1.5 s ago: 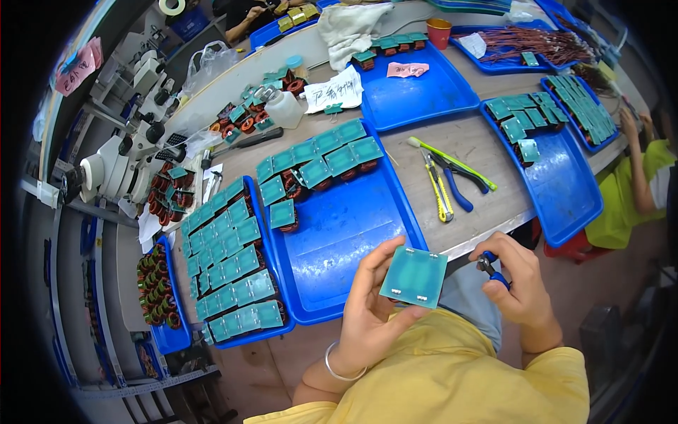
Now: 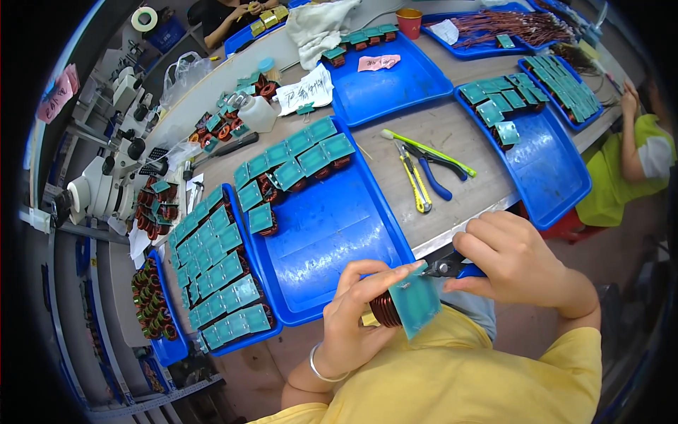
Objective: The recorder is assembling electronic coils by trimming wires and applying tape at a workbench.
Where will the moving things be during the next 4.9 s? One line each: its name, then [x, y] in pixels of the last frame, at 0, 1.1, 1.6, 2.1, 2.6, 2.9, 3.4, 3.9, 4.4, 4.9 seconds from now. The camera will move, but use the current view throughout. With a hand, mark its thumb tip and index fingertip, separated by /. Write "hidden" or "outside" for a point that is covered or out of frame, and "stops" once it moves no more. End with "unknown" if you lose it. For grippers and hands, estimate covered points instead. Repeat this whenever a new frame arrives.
copper coil with green square base: [406, 302] [418, 262] [539, 141] [507, 134] stops
copper coil with green square base: [262, 219] [262, 219] [262, 219] [262, 220] [333, 237] [398, 264] [410, 280] [410, 277] [381, 283] [386, 297]
small blue-handled wire cutters: [456, 269] [451, 225] [564, 150] [537, 132] [553, 143] [488, 185] [466, 218] [460, 229] [453, 290] [456, 303]
left hand: [418, 312]/[401, 269] [428, 272]/[397, 220] [276, 234]/[243, 214] [280, 230]/[248, 216] [349, 261]/[313, 209] [392, 291]/[380, 238] [393, 297]/[401, 252] [380, 290]/[404, 250] [418, 313]/[368, 253] [427, 325]/[373, 267]
right hand: [447, 292]/[468, 249] [433, 259]/[433, 239] [537, 158]/[548, 155] [523, 126]/[526, 128] [555, 131]/[546, 130] [488, 203]/[470, 178] [449, 277]/[434, 227] [436, 291]/[429, 238] [442, 321]/[459, 265] [447, 335]/[463, 278]

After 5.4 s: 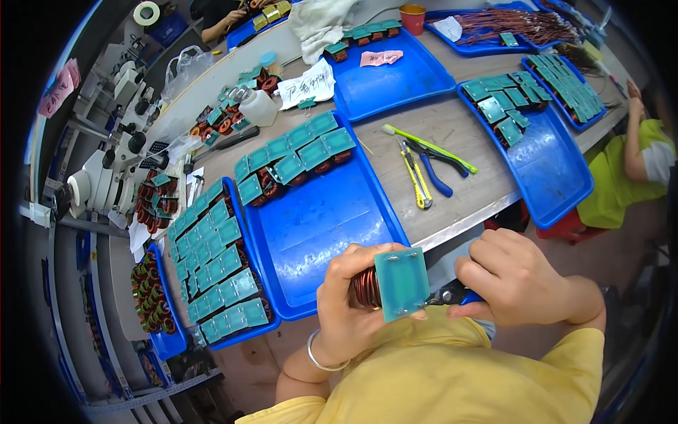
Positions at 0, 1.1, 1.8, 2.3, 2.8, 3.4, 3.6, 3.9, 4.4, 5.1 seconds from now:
copper coil with green square base: [395, 285] [412, 282] [427, 293] [424, 294] [420, 282] [383, 261] [389, 262] [409, 270] [519, 167] [531, 116]
small blue-handled wire cutters: [458, 295] [461, 297] [463, 267] [460, 268] [453, 258] [482, 260] [480, 246] [442, 251] [538, 174] [546, 123]
left hand: [430, 314]/[383, 251] [427, 296]/[401, 253] [442, 319]/[417, 263] [440, 322]/[415, 265] [434, 307]/[413, 255] [341, 247]/[406, 226] [350, 237]/[416, 233] [368, 237]/[422, 240] [373, 227]/[376, 212] [306, 184]/[283, 166]
right hand: [447, 324]/[468, 271] [447, 326]/[470, 276] [449, 291]/[474, 247] [447, 295]/[471, 249] [441, 283]/[468, 247] [458, 284]/[475, 242] [452, 266]/[468, 236] [424, 294]/[427, 241] [509, 192]/[524, 168] [535, 118]/[537, 122]

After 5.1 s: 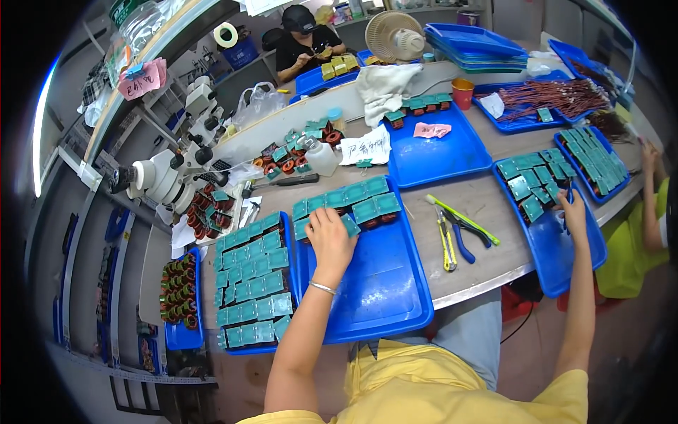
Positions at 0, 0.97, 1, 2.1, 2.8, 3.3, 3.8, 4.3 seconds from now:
copper coil with green square base: [345, 225] [419, 302] [419, 303] [419, 320] [422, 317] [419, 319] [417, 320] [405, 317]
small blue-handled wire cutters: [569, 198] [480, 283] [479, 284] [481, 306] [475, 311] [481, 310] [492, 324] [425, 287]
left hand: [353, 234]/[337, 215] [400, 320]/[408, 285] [402, 322]/[409, 285] [387, 324]/[419, 300] [431, 365]/[421, 299] [414, 365]/[412, 304] [424, 372]/[405, 304] [394, 363]/[410, 306]
right hand: [559, 193]/[561, 197] [442, 318]/[454, 282] [439, 320]/[452, 284] [429, 351]/[453, 303] [425, 346]/[452, 302] [434, 343]/[456, 306] [439, 346]/[461, 316] [423, 297]/[427, 277]

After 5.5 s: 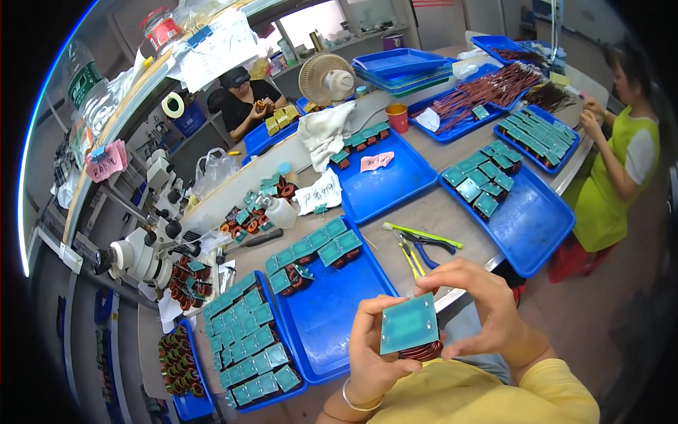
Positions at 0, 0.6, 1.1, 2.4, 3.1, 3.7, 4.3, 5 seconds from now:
copper coil with green square base: [410, 328] [385, 318] [401, 344] [535, 314] [526, 320] [391, 306] [356, 322] [370, 333]
yellow utility knife: [412, 260] [412, 260] [412, 260] [412, 260] [412, 260] [412, 260] [401, 272] [409, 332]
left hand: [423, 366]/[396, 297] [399, 342]/[376, 301] [412, 376]/[382, 321] [542, 341]/[531, 280] [523, 349]/[516, 280] [389, 313]/[389, 292] [381, 330]/[358, 304] [400, 344]/[370, 314]
right hand: [435, 362]/[426, 278] [448, 325]/[443, 256] [474, 274]/[474, 200] [532, 341]/[548, 291] [531, 336]/[543, 285] [424, 263]/[423, 251] [408, 278]/[392, 257] [420, 334]/[388, 315]

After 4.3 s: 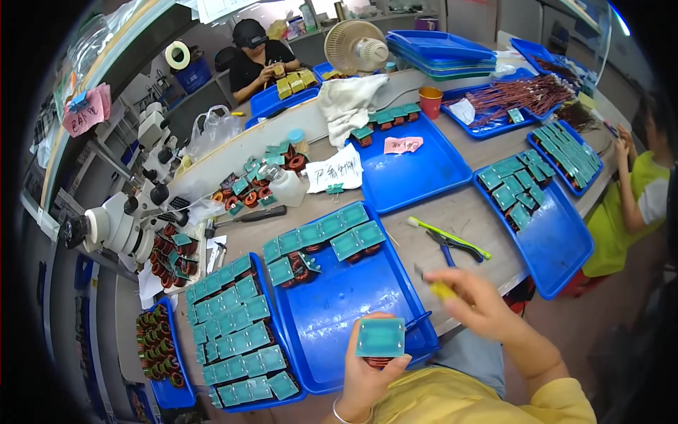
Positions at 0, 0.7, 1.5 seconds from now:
copper coil with green square base: [380, 340] [397, 355] [400, 359]
yellow utility knife: [439, 287] [448, 362] [452, 363]
left hand: [410, 353]/[383, 318] [428, 369]/[398, 334] [433, 373]/[400, 337]
right hand: [445, 293]/[431, 268] [455, 361]/[430, 344] [458, 363]/[435, 346]

